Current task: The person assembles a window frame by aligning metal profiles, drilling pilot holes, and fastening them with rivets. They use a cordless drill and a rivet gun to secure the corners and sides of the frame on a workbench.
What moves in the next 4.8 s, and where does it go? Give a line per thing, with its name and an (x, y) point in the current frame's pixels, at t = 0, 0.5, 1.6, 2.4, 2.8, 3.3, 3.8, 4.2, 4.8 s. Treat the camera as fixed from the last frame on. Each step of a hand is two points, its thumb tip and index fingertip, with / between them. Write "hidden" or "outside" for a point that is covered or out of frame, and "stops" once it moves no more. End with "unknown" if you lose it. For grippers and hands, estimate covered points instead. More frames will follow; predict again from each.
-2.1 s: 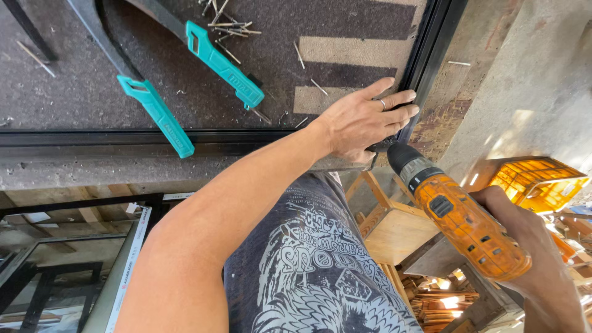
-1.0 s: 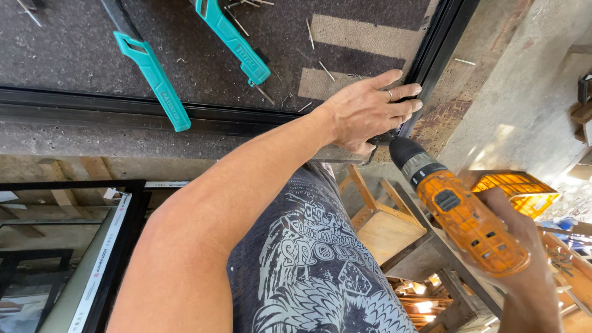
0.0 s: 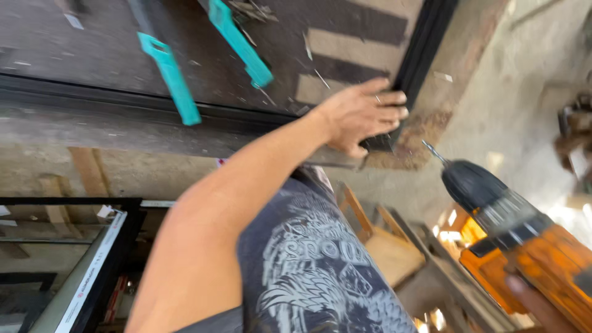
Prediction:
orange cordless drill: (527, 245) outside outside stops
small metal rivet: hidden hidden hidden hidden hidden outside (298, 32) (294, 10) outside
left hand: (362, 155)/(396, 125) (377, 155)/(404, 143) (371, 166)/(393, 154) (368, 177)/(400, 164) (371, 172)/(404, 150) (377, 166)/(402, 149) (367, 163)/(394, 149) (373, 158)/(393, 151) (370, 164)/(392, 152)
right hand: (501, 281)/(527, 256) (98, 10)/outside outside outside (292, 1)/outside outside (298, 35)/(302, 14) outside outside

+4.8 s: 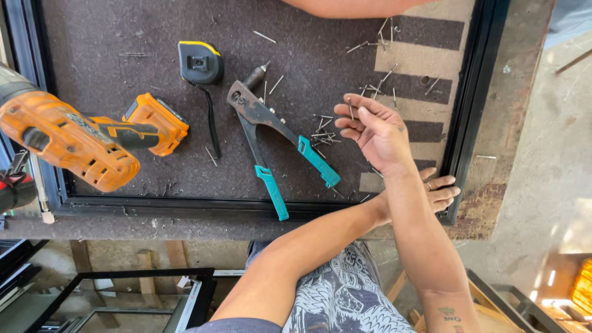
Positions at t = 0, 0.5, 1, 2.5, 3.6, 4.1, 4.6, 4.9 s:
teal-handled rivet gun: (275, 141) (275, 141) (275, 141) (275, 141) (279, 142) (499, 251) (458, 271) (464, 273)
small metal rivet: (351, 110) (338, 110) (326, 109) hidden hidden hidden hidden hidden
left hand: (432, 216)/(450, 202) (425, 219)/(444, 188) (440, 202)/(456, 189) (432, 223)/(457, 193) (424, 212)/(446, 197) (419, 225)/(446, 197) (425, 214)/(448, 184) (425, 214)/(449, 184)
right hand: (363, 111)/(352, 101) (456, 165)/(458, 158) (335, 114)/(334, 109) (441, 214)/(462, 208) (272, 152)/(275, 85) (499, 261)/(509, 217) (449, 262)/(478, 243) (454, 267)/(477, 248)

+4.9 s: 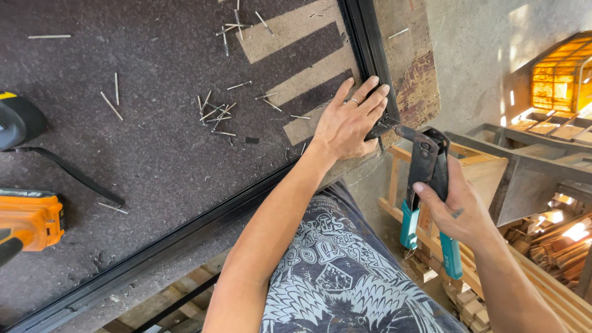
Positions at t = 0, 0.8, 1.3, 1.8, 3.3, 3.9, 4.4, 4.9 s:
orange cordless drill: (26, 227) (26, 227) (26, 227) (26, 227) (145, 161) (492, 135) (484, 125) (482, 135)
teal-handled rivet gun: (429, 190) (433, 154) (463, 171) (404, 117) (244, 93) stops
left hand: (371, 144)/(382, 101) (372, 144)/(382, 103) (365, 144)/(375, 100) (376, 130)/(381, 104) (368, 131)/(382, 97) (370, 143)/(379, 93) stops
right hand: (418, 187)/(433, 157) (424, 169)/(426, 136) (449, 168)/(463, 152) (414, 90)/(378, 73) (179, 234)/(136, 172) (497, 164)/(501, 135) (487, 156)/(500, 127) (490, 154)/(491, 122)

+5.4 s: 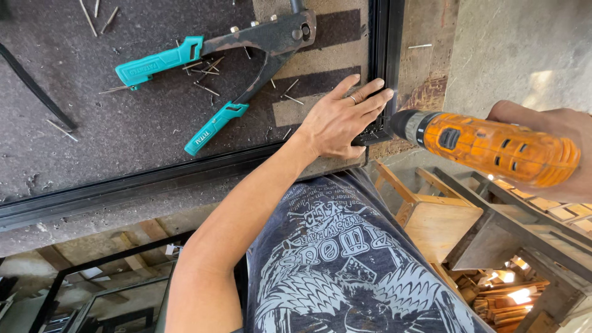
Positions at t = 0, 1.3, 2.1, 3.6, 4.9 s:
orange cordless drill: (486, 146) (475, 146) (263, 161) (6, 52) (69, 152)
teal-handled rivet gun: (236, 63) (236, 63) (236, 63) (236, 63) (394, 97)
left hand: (359, 152)/(374, 108) (358, 150)/(375, 108) (366, 149)/(388, 102) (345, 135)/(361, 82) (388, 146)/(411, 100)
right hand: (493, 180)/(494, 144) (482, 176)/(486, 142) (251, 200)/(231, 166) outside (446, 115)/(475, 48)

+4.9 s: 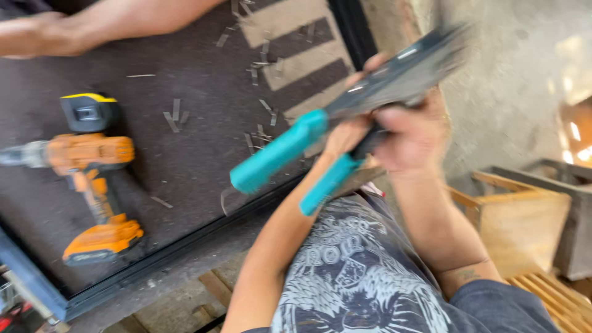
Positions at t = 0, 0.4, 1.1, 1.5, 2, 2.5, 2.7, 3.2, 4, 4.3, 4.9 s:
teal-handled rivet gun: (356, 116) (517, 161) (442, 166) (439, 172) (428, 170) (417, 173) (433, 173) (426, 172) (422, 173) (417, 175) (416, 176)
left hand: (387, 153)/(394, 110) (377, 154)/(383, 114) (377, 155)/(383, 116) (378, 157)/(384, 118) (377, 155)/(384, 120) (378, 154)/(386, 115) (378, 153)/(386, 116) (376, 154)/(382, 120) stops
right hand: (404, 118)/(409, 64) outside/(551, 118) (435, 160)/(432, 163) (422, 170)/(433, 155) (416, 163)/(427, 162) (427, 216)/(416, 189) (429, 212)/(427, 202) (439, 212)/(444, 189) (422, 213)/(422, 197) (416, 212)/(424, 185) (429, 211)/(421, 186)

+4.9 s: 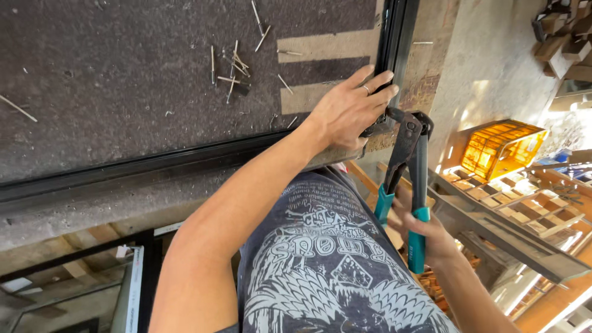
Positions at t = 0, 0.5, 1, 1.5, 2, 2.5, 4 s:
teal-handled rivet gun: (407, 180) (399, 174) (408, 182) (397, 170) (390, 182) (395, 185) (416, 191)
left hand: (359, 141)/(377, 105) (359, 140)/(378, 104) (356, 142)/(376, 103) (356, 142)/(374, 106) (351, 142)/(371, 101) (355, 145)/(373, 105) (356, 129)/(362, 107)
right hand: (406, 220)/(393, 188) (376, 211)/(378, 195) (401, 220)/(419, 175) (377, 210)/(377, 196) (389, 215)/(400, 185) (391, 219)/(387, 177) (422, 203)/(422, 183)

